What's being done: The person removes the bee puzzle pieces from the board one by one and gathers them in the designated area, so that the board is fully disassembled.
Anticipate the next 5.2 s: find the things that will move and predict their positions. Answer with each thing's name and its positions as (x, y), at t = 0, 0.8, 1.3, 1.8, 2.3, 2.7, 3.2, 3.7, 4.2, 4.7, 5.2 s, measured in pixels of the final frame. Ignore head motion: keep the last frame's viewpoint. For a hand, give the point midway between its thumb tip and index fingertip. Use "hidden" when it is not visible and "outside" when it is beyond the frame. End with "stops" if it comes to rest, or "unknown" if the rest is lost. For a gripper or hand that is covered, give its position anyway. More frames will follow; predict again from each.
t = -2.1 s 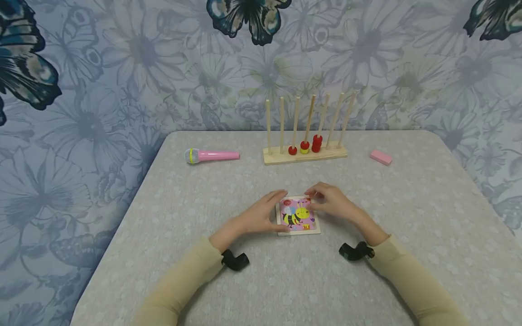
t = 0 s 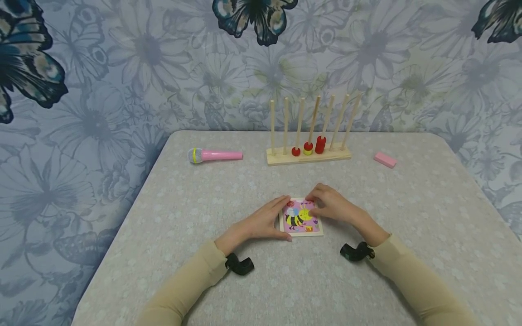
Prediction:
pink corner puzzle piece with antenna: (311, 206) (311, 204) (369, 192) (377, 193) stops
yellow bee face puzzle piece: (309, 216) (309, 216) (309, 216) (309, 216) (309, 216) (309, 215) (308, 215) (328, 206) (379, 208) stops
right hand: (301, 207) (302, 206) (360, 191) (371, 192) (311, 208) (304, 216) (302, 216) (325, 207) (373, 207) (372, 200) (308, 220)

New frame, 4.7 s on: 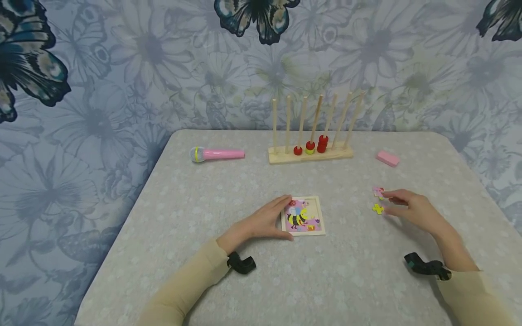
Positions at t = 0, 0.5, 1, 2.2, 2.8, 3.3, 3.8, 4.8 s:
pink corner puzzle piece with orange mark: (314, 226) (314, 226) (313, 226) (313, 225) (313, 226) (313, 226) (313, 225) (384, 227)
right hand: (375, 200) (310, 220) (308, 225) (306, 226) (306, 225) (306, 225) (306, 225) (361, 213)

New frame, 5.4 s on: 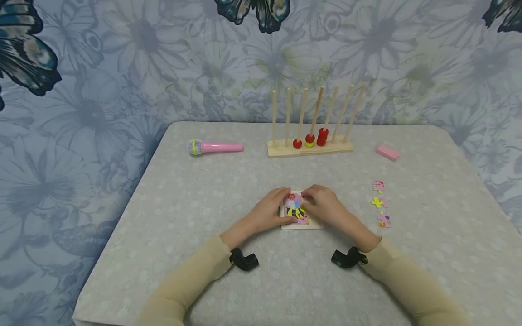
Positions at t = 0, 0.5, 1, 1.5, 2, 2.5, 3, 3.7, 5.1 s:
pink edge puzzle piece with red spot: (299, 197) (300, 196) (300, 195) (351, 183) stops
striped bee body puzzle piece with blue wing: (301, 209) (301, 209) (301, 209) (301, 209) (301, 209) (300, 210) (300, 209) (354, 202) (354, 203)
right hand: (295, 200) (294, 198) (296, 195) (345, 182) (322, 189) (297, 209) (295, 207) (349, 200) (298, 220)

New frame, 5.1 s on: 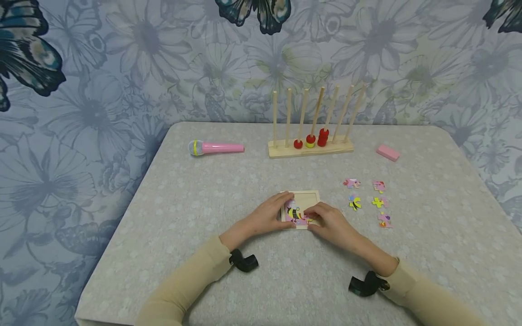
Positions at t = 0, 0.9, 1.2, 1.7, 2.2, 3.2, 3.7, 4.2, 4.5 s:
pink edge puzzle piece with bee legs: (303, 219) (303, 218) (308, 218) (360, 223) stops
pink corner puzzle piece with red heart: (292, 199) (292, 199) (292, 199) (292, 199) (293, 198) (315, 187) (334, 185) stops
right hand: (299, 220) (298, 218) (305, 217) (354, 219) (289, 199) (310, 188) (328, 185) (289, 210) (287, 210)

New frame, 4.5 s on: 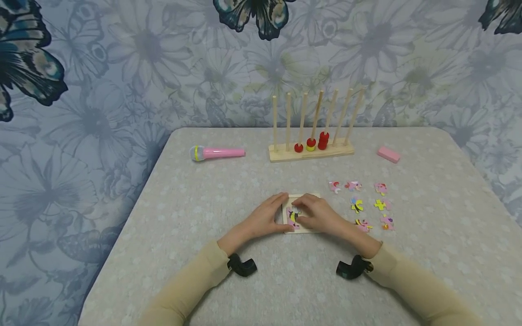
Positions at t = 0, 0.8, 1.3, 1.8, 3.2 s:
right hand: (288, 212) (286, 211) (283, 211) (283, 214) (299, 214)

